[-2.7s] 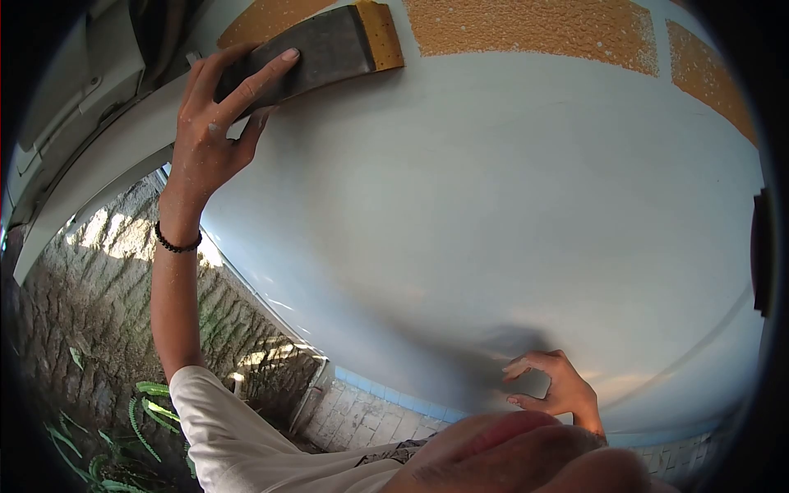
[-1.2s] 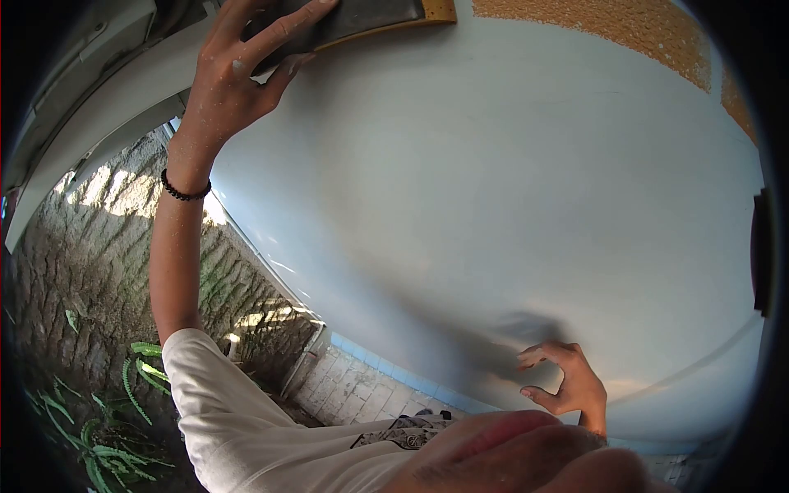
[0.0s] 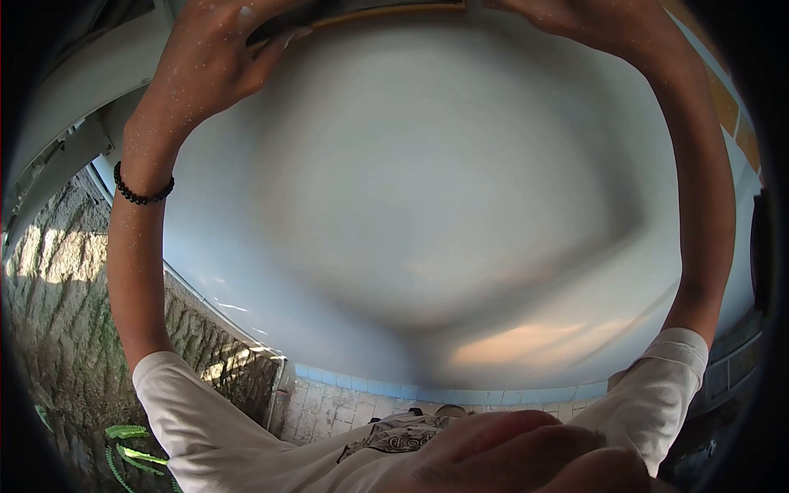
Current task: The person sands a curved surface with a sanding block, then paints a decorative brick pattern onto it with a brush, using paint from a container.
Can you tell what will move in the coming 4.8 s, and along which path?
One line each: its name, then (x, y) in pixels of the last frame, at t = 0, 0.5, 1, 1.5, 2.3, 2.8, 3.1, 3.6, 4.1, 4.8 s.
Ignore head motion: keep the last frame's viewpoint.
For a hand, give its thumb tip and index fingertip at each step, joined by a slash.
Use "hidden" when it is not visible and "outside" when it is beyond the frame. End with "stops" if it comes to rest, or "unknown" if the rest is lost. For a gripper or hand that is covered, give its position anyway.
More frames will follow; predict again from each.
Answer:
yellow sponge block with dark backing: (360, 9) (366, 4) outside outside (253, 265) (356, 323) (365, 311) (265, 249) (163, 251) (148, 236)
left hand: (292, 22)/outside (301, 28)/outside (305, 28)/outside (307, 31)/outside (286, 312)/(223, 290) (366, 352)/(325, 332) (375, 343)/(332, 316) (272, 304)/(221, 266) (162, 285)/(134, 261) (144, 266)/(123, 250)
right hand: outside outside outside (544, 310)/(556, 287) (501, 355)/(503, 348) (523, 349)/(525, 343) (556, 353)/(560, 346) (523, 357)/(530, 350) (371, 362)/(366, 356) (305, 385)/(314, 383)

